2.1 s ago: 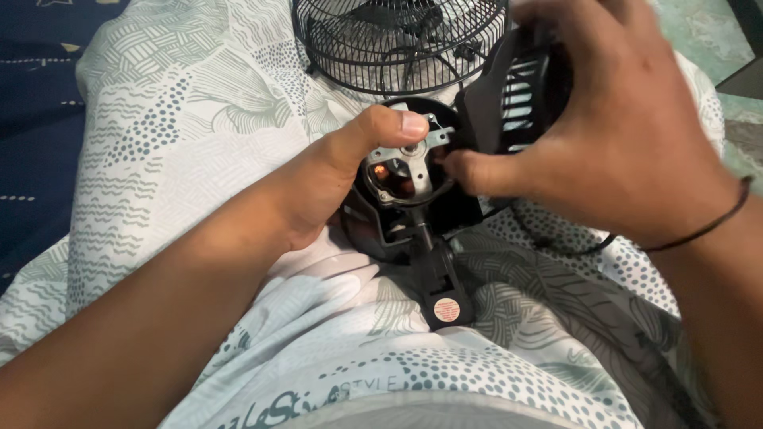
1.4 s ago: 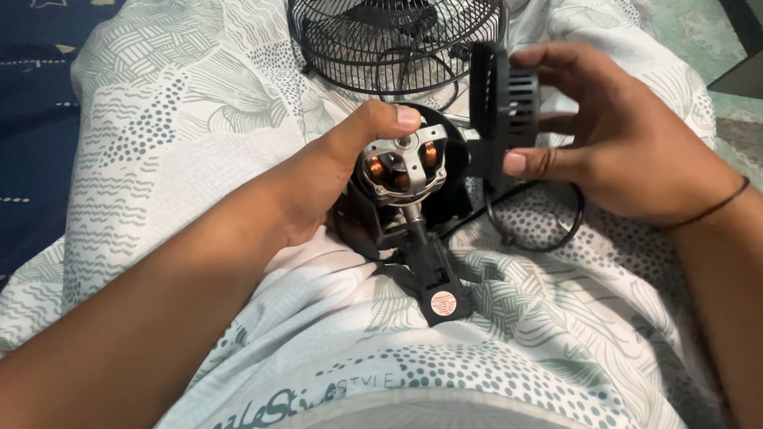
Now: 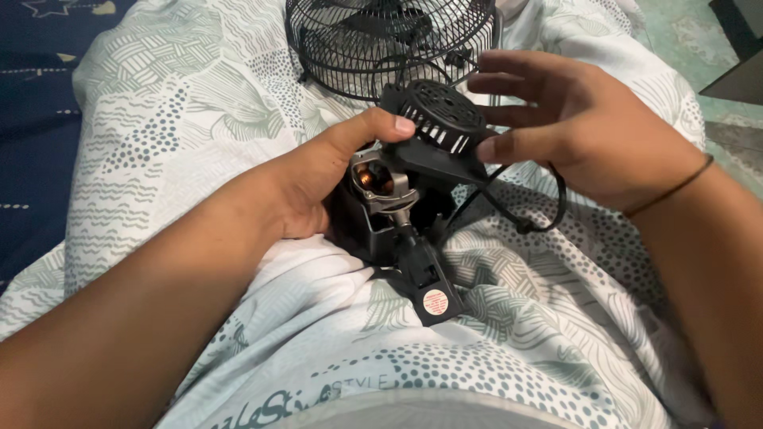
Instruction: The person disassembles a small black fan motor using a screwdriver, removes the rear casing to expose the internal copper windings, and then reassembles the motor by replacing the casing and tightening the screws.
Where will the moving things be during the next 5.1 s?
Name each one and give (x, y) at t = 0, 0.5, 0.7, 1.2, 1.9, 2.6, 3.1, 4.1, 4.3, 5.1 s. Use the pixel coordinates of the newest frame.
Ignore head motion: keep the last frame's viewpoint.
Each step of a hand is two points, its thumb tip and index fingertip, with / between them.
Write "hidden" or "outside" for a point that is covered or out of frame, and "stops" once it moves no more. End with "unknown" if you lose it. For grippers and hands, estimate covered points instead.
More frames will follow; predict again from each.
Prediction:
fan motor in black housing: (389, 200) (381, 180) (377, 166) (383, 171) (387, 178) (389, 183) (386, 181) (393, 184) (390, 187) (404, 196)
black vented rear motor casing: (438, 129) (415, 98) (404, 79) (447, 119) (436, 112) (422, 95) (419, 96) (459, 130) (450, 132) (482, 83)
black power cord: (551, 224) (513, 188) (504, 178) (501, 199) (485, 182) (455, 176) (441, 171) (504, 265) stops
left hand: (401, 125)/(417, 171) (360, 89)/(403, 151) (338, 74)/(398, 135) (360, 87)/(398, 134) (379, 94)/(416, 148) (387, 98)/(413, 158) (382, 98)/(409, 156) (387, 118)/(414, 137) (393, 118)/(412, 139) (405, 131)/(423, 168)
right hand: (489, 145)/(476, 68) (513, 171)/(516, 168) (516, 186)/(543, 182) (479, 217)/(462, 185) (472, 160)/(476, 143) (439, 185)/(449, 173) (442, 192)/(439, 175) (477, 60)/(434, 144) (463, 100)/(439, 143) (475, 136)/(462, 118)

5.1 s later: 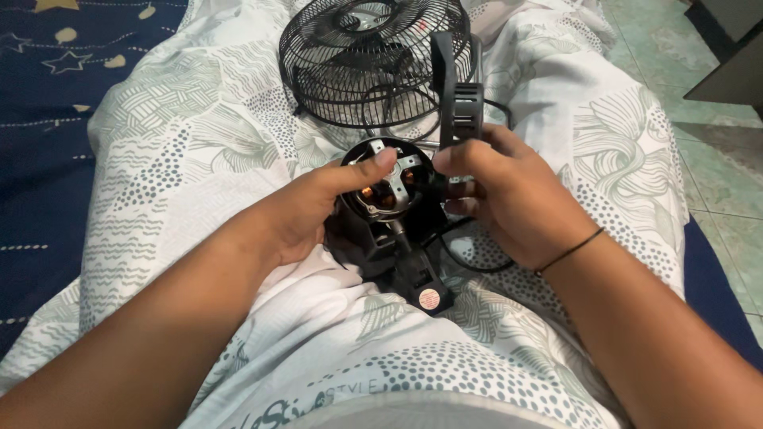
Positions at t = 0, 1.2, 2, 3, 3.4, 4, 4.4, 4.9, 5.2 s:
fan motor in black housing: (391, 212) (393, 220) (395, 211) (392, 215) (351, 224) stops
black vented rear motor casing: (457, 105) (442, 130) (497, 121) (490, 114) (423, 123) (420, 142) (410, 117) (388, 119) (362, 118)
black power cord: (477, 268) (477, 268) (477, 268) (477, 268) (477, 268) (477, 268) (477, 268) (477, 268) (405, 234)
left hand: (387, 153)/(409, 184) (403, 172)/(395, 193) (408, 169)/(381, 187) (407, 177)/(372, 165) (391, 177)/(412, 163) (392, 171)/(404, 150) (390, 164)/(393, 146) (377, 166)/(383, 134) (362, 138)/(353, 120)
right hand: (452, 154)/(443, 137) (427, 193)/(467, 171) (499, 189)/(464, 174) (498, 186)/(457, 170) (444, 123)/(410, 162) (429, 110)/(403, 173) (425, 123)/(397, 162) (411, 93)/(400, 139) (389, 181)/(402, 190)

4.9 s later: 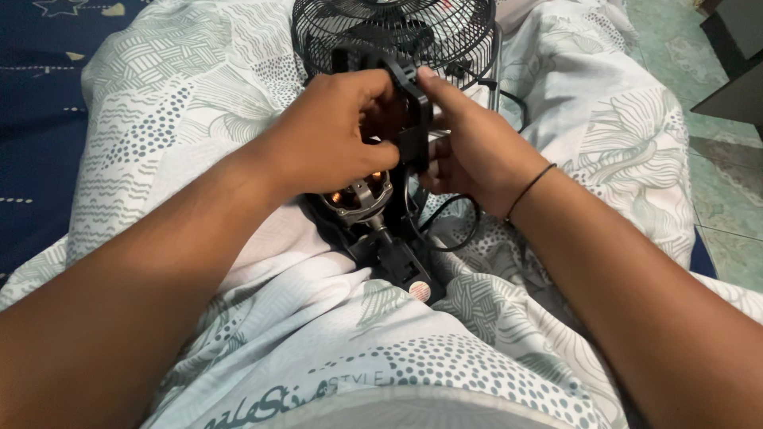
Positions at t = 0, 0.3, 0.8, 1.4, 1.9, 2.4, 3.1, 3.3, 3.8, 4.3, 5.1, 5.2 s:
black vented rear motor casing: (403, 105) (376, 102) (374, 97) (370, 96) (368, 92) (370, 92) (378, 92) stops
black power cord: (451, 248) (425, 223) (411, 188) (411, 187) (409, 179) (418, 193) (423, 199) (423, 200) (428, 222) (425, 229) (422, 193) (419, 192)
left hand: (389, 153)/(397, 120) (374, 123)/(366, 104) (366, 126)/(373, 114) (373, 127)/(380, 117) (374, 123)/(376, 118) (379, 122)/(375, 133) (380, 131)/(374, 136) (382, 127)/(374, 134) (369, 123)/(378, 131) (356, 121)/(372, 121) (371, 135)/(387, 118) (379, 124)/(379, 114)
right hand: (430, 79)/(412, 128) (400, 169)/(411, 180) (406, 137)/(404, 144) (401, 130)/(398, 136) (400, 120)/(400, 126) (395, 125)/(396, 77) (391, 127)/(391, 102) (396, 138)/(413, 112) (368, 127)/(392, 105) (369, 119)/(395, 88) (392, 123)/(401, 101) (403, 130)/(412, 131)

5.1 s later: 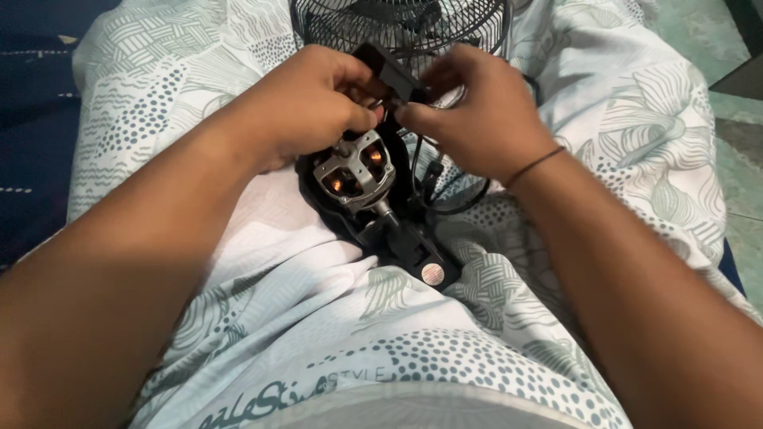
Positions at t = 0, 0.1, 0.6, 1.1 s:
black vented rear motor casing: (384, 76) (388, 75) (362, 97) (346, 96)
left hand: (381, 119)/(398, 102) (391, 108)/(391, 99) (394, 90)/(384, 68) (390, 81)/(382, 65)
right hand: (404, 107)/(414, 84) (415, 115)/(424, 116) (434, 99)/(427, 77) (420, 109)/(417, 122)

